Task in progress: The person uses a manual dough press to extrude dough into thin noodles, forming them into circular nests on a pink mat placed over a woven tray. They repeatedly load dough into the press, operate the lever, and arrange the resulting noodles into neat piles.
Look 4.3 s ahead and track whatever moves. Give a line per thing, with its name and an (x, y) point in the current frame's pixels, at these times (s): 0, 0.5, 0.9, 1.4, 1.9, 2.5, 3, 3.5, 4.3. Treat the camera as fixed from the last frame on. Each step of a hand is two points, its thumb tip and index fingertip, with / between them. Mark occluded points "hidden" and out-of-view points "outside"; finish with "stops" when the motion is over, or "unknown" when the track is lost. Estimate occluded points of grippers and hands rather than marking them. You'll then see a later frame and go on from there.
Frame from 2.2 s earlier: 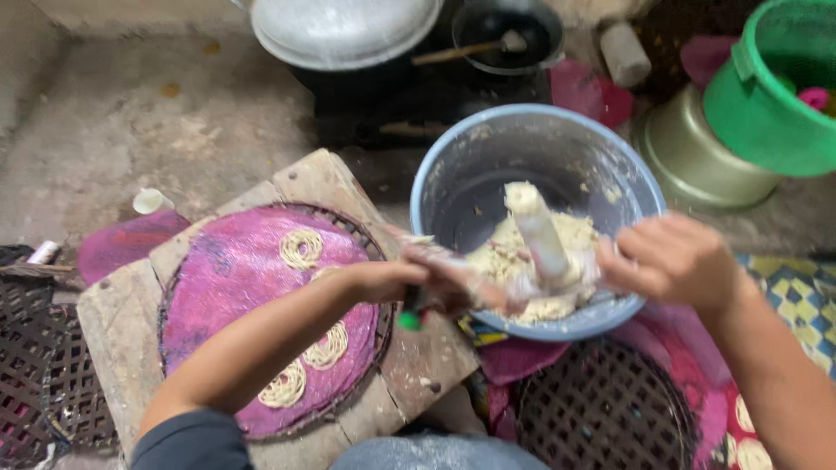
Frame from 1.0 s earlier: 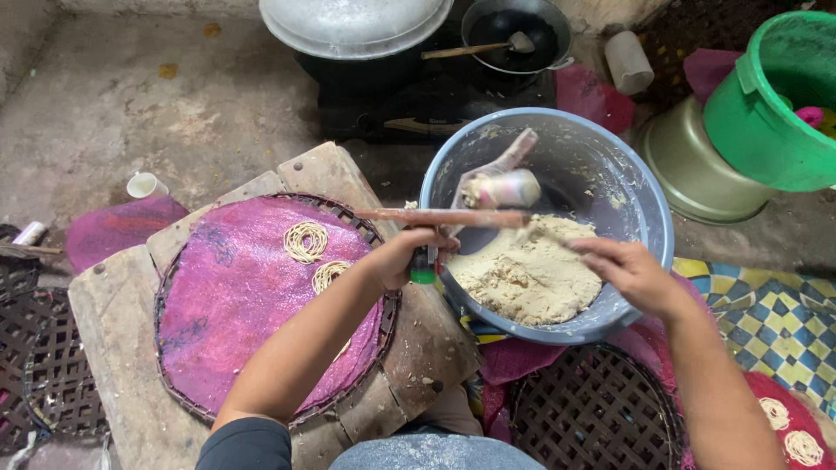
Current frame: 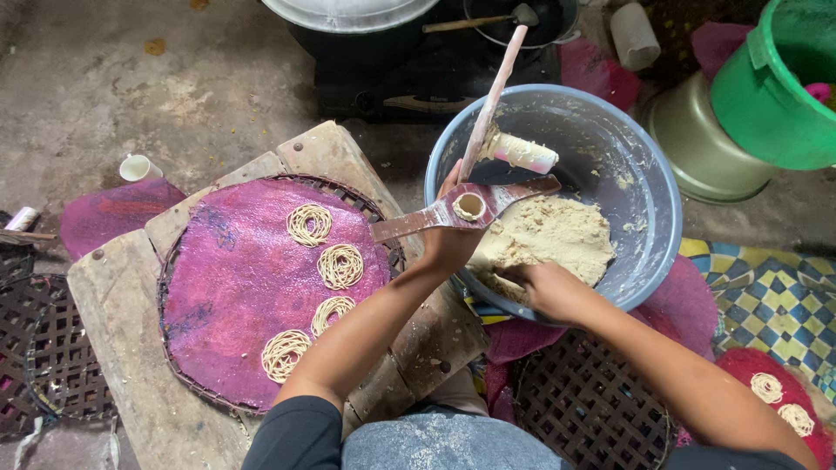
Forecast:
wooden dough press barrel with green nozzle: (466, 209) (471, 222) (459, 218) (456, 218) (448, 212) (423, 187) (448, 187) (376, 199) (343, 399)
wooden dough press plunger with white piston: (486, 131) (538, 179) (509, 182) (507, 177) (489, 162) (457, 121) (461, 97) (412, 126) (365, 400)
thin wooden dough spatula: (507, 281) (566, 235) (590, 231) (551, 239) (553, 238) (545, 214) (512, 214) (537, 224) (263, 419)
left hand: (491, 213)/(475, 180) (500, 241)/(492, 176) (487, 244)/(483, 198) (475, 237)/(471, 187) (469, 229)/(460, 173) (447, 195)/(432, 149) (459, 189)/(415, 121) (405, 219)/(403, 203) (373, 402)/(366, 390)
right hand: (528, 284)/(505, 270) (594, 237)/(580, 232) (567, 234)/(561, 226) (553, 238)/(542, 233) (556, 234)/(542, 220) (555, 228)/(537, 210) (519, 236)/(510, 204) (548, 224)/(554, 193) (366, 427)/(320, 403)

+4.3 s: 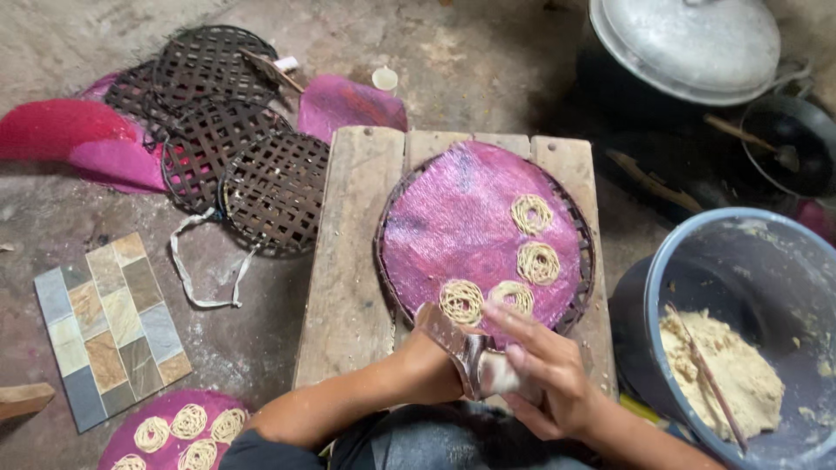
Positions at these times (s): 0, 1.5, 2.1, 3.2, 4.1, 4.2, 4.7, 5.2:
wooden dough press barrel with green nozzle: (468, 358) (500, 312) (497, 284) (500, 251) (529, 257) (525, 249) (527, 241) (530, 236)
wooden dough press plunger with white piston: (507, 373) (540, 293) (520, 269) (534, 256) (556, 244) (553, 234) stops
left hand: (492, 378)/(491, 364) (417, 214)/(461, 200) (413, 203)/(434, 204) (445, 267)/(448, 240) (461, 171)/(483, 185) (459, 163)/(483, 177) (464, 163)/(491, 172) (491, 213)/(494, 210)
right hand: (507, 395)/(511, 352) (582, 321)/(548, 362) (554, 295)/(565, 337) (561, 286)/(551, 299) (585, 265)/(589, 306) (581, 259)/(586, 293) (584, 252)/(583, 269) (578, 253)/(570, 255)

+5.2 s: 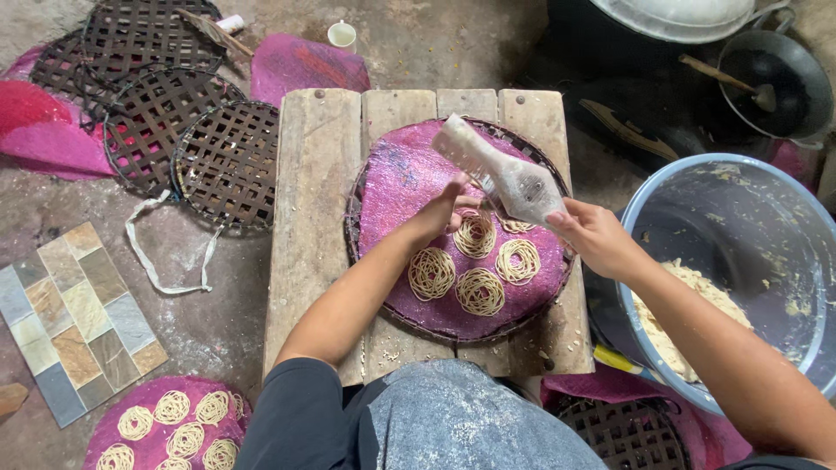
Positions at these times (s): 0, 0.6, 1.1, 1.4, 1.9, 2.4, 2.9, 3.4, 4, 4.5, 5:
wooden dough press barrel with green nozzle: (503, 198) (424, 224) (412, 201) (420, 213) (422, 192) (499, 169) (582, 330) (529, 309) (531, 316) (621, 191) (615, 231)
wooden dough press plunger with white piston: (525, 188) (443, 203) (428, 184) (435, 192) (439, 176) (531, 164) (602, 351) (550, 333) (584, 363) (667, 372) (688, 223)
round woven tray with pink mat and noodle nests: (461, 230) (461, 230) (461, 230) (461, 230) (461, 230) (461, 230) (457, 232) (397, 231) (418, 225) stops
left hand: (462, 177)/(467, 174) (306, 149)/(342, 166) (306, 143)/(335, 159) (316, 155)/(341, 166) (378, 165)/(403, 177) (345, 239)/(345, 219) (356, 185)/(353, 165) (297, 215)/(287, 191) (549, 334)/(578, 325) (614, 234)/(626, 236) (610, 259)/(611, 258)
right hand: (551, 212)/(545, 214) (482, 216)/(485, 234) (453, 200)/(464, 196) (464, 204)/(472, 207) (469, 189)/(469, 194) (562, 218)/(530, 217) (590, 358)/(563, 335) (549, 356)/(532, 319) (607, 395)/(641, 333) (703, 392)/(715, 385) (661, 314)/(678, 311)

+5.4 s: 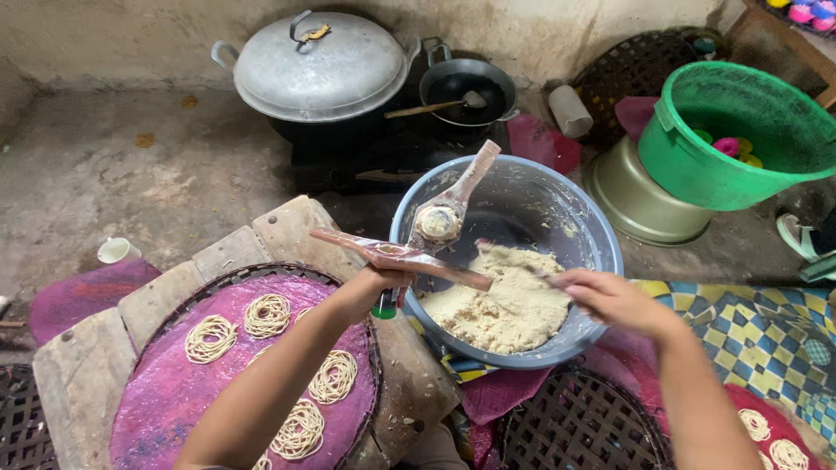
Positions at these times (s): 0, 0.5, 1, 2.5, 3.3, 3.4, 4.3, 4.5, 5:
wooden dough press barrel with green nozzle: (398, 260) (429, 235) (430, 254) (447, 239) (386, 218) (345, 210) (341, 430) (341, 416) (421, 321)
wooden dough press plunger with white piston: (441, 217) (450, 187) (468, 206) (473, 180) (422, 172) (370, 155) (353, 440) (370, 400) (462, 319)
thin wooden dough spatula: (549, 279) (507, 258) (530, 259) (521, 257) (512, 263) (548, 286) (509, 331) stops
round woven tray with pink mat and noodle nests: (246, 385) (246, 385) (246, 385) (246, 385) (246, 385) (246, 385) (246, 385) (246, 385) (313, 363)
left hand: (411, 281)/(417, 276) (442, 251)/(441, 248) (444, 272)/(442, 216) (455, 257)/(436, 192) (409, 239)/(396, 200) (378, 230)/(371, 211) (374, 453)/(360, 418) (359, 435)/(357, 404) (209, 339)/(194, 323)
right hand: (564, 291)/(548, 287) (509, 269)/(501, 240) (548, 265)/(527, 255) (533, 280)/(527, 267) (541, 282)/(529, 266) (547, 293)/(547, 275) outside/(307, 448) (399, 445)/(365, 382) (456, 397)/(437, 362)

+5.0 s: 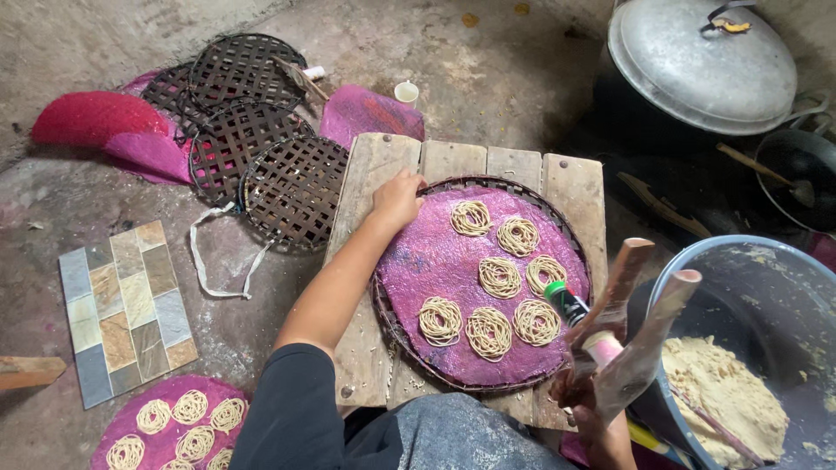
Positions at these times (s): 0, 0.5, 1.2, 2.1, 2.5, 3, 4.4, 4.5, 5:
wooden dough press barrel with green nozzle: (590, 333) (551, 295) (474, 266) (479, 255) (491, 247) (455, 262) (443, 226) (442, 223) (449, 297)
wooden dough press plunger with white piston: (632, 366) (593, 310) (500, 258) (507, 248) (517, 242) (477, 246) (462, 219) (463, 215) (467, 277)
left hand: (428, 202)/(427, 183) (406, 228)/(400, 209) (403, 183)/(426, 198) (411, 179)/(450, 190) (451, 243)/(455, 236) (361, 177)/(397, 191) (401, 193)/(434, 214) (402, 197)/(428, 213) (348, 213)/(385, 220)
right hand: (574, 413)/(571, 372) (581, 358)/(553, 348) (533, 285)/(544, 324) (537, 269)/(537, 289) (544, 269)/(538, 277) (514, 263)/(518, 304) (487, 236)/(493, 234) (487, 234)/(492, 231) (505, 286)/(516, 320)

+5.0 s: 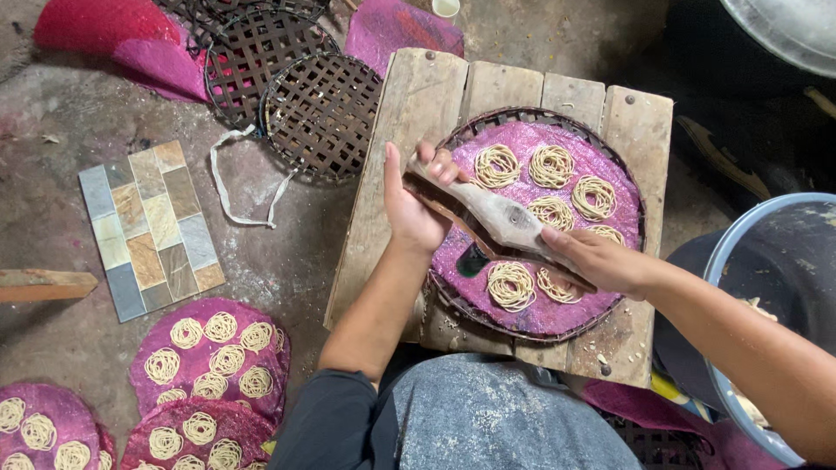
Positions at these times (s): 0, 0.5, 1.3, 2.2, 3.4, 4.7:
wooden dough press barrel with green nozzle: (486, 240) (480, 232) (482, 224) (619, 245) (609, 115) (647, 132)
wooden dough press plunger with white piston: (507, 221) (499, 218) (503, 210) (651, 234) (602, 118) (627, 118)
left hand: (385, 142)/(425, 152) (379, 160)/(408, 178) (409, 167)/(447, 184) (406, 226)/(410, 200) (405, 212)/(400, 196) (436, 167)/(433, 163)
right hand: (545, 232)/(550, 268) (526, 234)/(528, 236) (533, 228)/(531, 232) (647, 304)/(603, 283) (617, 139)/(648, 135) (628, 224)/(636, 225)

